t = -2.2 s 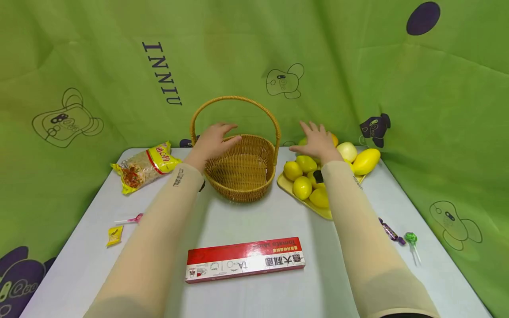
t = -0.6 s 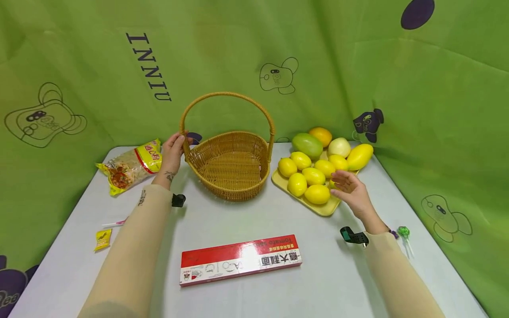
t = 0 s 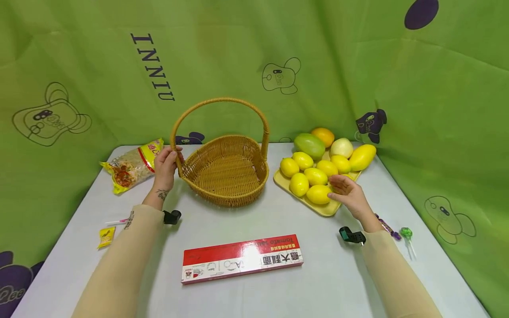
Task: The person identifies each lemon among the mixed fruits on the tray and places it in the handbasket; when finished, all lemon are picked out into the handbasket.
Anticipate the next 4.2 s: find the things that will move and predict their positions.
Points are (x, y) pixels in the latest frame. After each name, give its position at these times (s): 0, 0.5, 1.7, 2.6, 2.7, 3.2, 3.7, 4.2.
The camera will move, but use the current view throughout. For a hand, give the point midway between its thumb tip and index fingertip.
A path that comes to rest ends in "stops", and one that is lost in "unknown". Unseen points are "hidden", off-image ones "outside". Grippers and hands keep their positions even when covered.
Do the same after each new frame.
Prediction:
yellow lemon: (319, 194) (319, 195) (234, 164) (223, 192) stops
right hand: (330, 187) (319, 192) (232, 156) (237, 152) (253, 154) (329, 165) (350, 176) (342, 182)

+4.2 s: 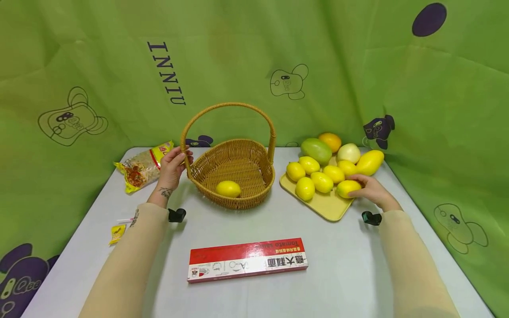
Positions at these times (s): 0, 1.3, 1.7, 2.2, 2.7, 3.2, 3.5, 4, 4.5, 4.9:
yellow lemon: (348, 189) (244, 167) (213, 184) stops
yellow lemon: (347, 169) (347, 169) (347, 169) (347, 169) (347, 169) (347, 169) (346, 168) (346, 169) (337, 157) (291, 160)
right hand: (348, 186) (240, 164) (233, 162) (315, 150) (351, 152) (350, 161) (349, 162) (349, 162) (339, 152) (294, 156)

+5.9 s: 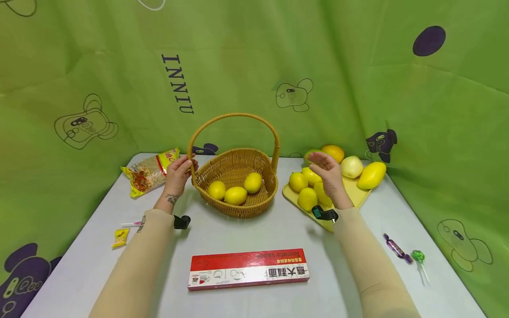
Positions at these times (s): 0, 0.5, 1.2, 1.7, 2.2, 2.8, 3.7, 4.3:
yellow lemon: (335, 185) (335, 185) (334, 185) (339, 174) (296, 170) (257, 197) stops
right hand: (311, 160) (343, 170) (337, 179) (340, 168) (296, 165) (261, 177) (331, 173) (330, 187)

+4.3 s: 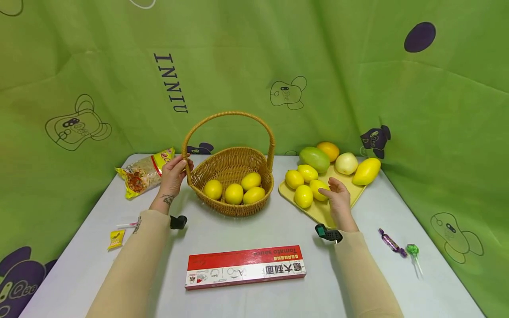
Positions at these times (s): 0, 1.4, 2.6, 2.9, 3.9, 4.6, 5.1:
yellow lemon: (320, 190) (299, 179) (224, 173) stops
yellow lemon: (303, 197) (303, 197) (303, 197) (303, 197) (304, 195) (298, 181) (260, 168)
right hand: (326, 184) (299, 174) (246, 159) (270, 166) (302, 189) (298, 177) (256, 163)

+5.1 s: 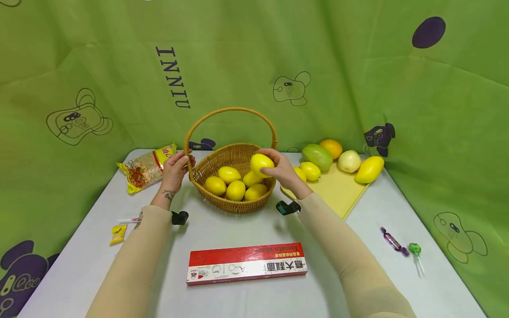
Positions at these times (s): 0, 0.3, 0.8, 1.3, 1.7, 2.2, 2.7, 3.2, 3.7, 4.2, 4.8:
yellow lemon: (262, 165) (249, 170) (236, 174) stops
yellow lemon: (297, 176) (297, 176) (297, 176) (297, 176) (297, 176) (294, 181) (298, 175) (279, 171) (247, 155) (243, 158) (254, 166)
right hand: (259, 161) (250, 153) (265, 161) (299, 161) (298, 166) (291, 175) (294, 171) (274, 165) (242, 149) (241, 144) (247, 155)

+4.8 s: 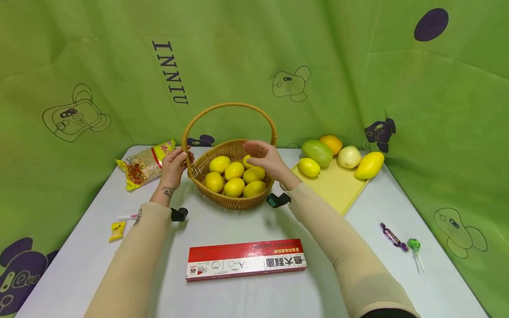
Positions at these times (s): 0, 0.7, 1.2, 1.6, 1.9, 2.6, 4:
yellow lemon: (309, 167) (309, 167) (309, 167) (307, 168) (306, 168) (300, 157) (238, 151)
right hand: (245, 152) (308, 156) (312, 159) (305, 164) (304, 163) (299, 154) (235, 136)

